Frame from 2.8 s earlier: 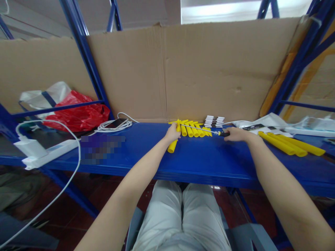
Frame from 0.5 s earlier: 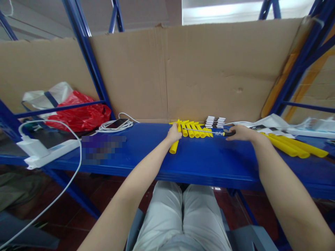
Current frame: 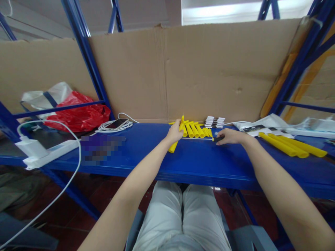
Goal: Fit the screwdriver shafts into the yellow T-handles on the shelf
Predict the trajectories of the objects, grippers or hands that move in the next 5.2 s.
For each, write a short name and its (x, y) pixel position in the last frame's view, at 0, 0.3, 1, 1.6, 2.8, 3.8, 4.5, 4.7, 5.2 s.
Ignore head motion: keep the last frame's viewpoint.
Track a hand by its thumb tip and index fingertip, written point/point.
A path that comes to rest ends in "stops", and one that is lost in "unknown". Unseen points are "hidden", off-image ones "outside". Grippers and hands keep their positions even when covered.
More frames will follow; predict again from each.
yellow T-handle: (177, 135) (181, 136) (185, 137) (187, 137) (183, 136) (216, 135) (191, 125) (183, 122) (188, 134)
left hand: (182, 130)/(183, 121) (186, 133)/(190, 122) (191, 137)/(199, 127) (194, 136)/(199, 125) (189, 131)/(190, 121) (223, 128)/(222, 125) unknown
right hand: (214, 144)/(219, 143) (209, 145)/(210, 143) (200, 130)/(199, 132) (200, 127)/(199, 129) (226, 132)/(227, 134) (235, 124)/(233, 125) (217, 132)/(214, 136) (213, 134)/(212, 136) (213, 133)/(211, 136)

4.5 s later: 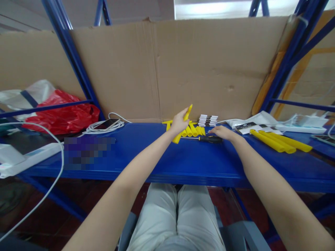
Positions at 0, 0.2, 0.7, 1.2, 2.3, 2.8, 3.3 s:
yellow T-handle: (184, 124) (176, 121) (181, 133) stops
right hand: (210, 131)/(208, 134) (207, 132)/(206, 135) (207, 132)/(205, 134) (202, 126)/(201, 131) unknown

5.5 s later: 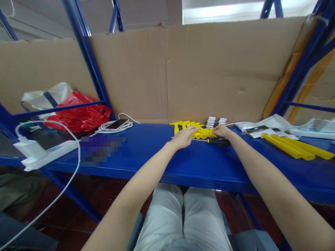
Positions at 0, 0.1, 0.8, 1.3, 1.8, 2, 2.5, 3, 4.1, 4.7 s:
yellow T-handle: (190, 136) (190, 136) (194, 133) (201, 126) (187, 116) (171, 120) (173, 129) stops
left hand: (191, 136)/(201, 129) (191, 136)/(201, 129) (192, 136)/(200, 124) (193, 135)/(201, 125) (182, 123)/(185, 117) (170, 124)/(172, 118) (175, 133)/(174, 129) (178, 134)/(178, 131) (177, 135)/(178, 130) (182, 130)/(187, 129)
right hand: (213, 133)/(212, 134) (213, 134)/(211, 134) (196, 127)/(192, 127) (210, 117)/(210, 115) (217, 115)/(218, 115) (214, 119)/(216, 118) (210, 123)/(212, 123) (209, 124)/(210, 124) (207, 126)/(208, 127) (239, 127)/(240, 117)

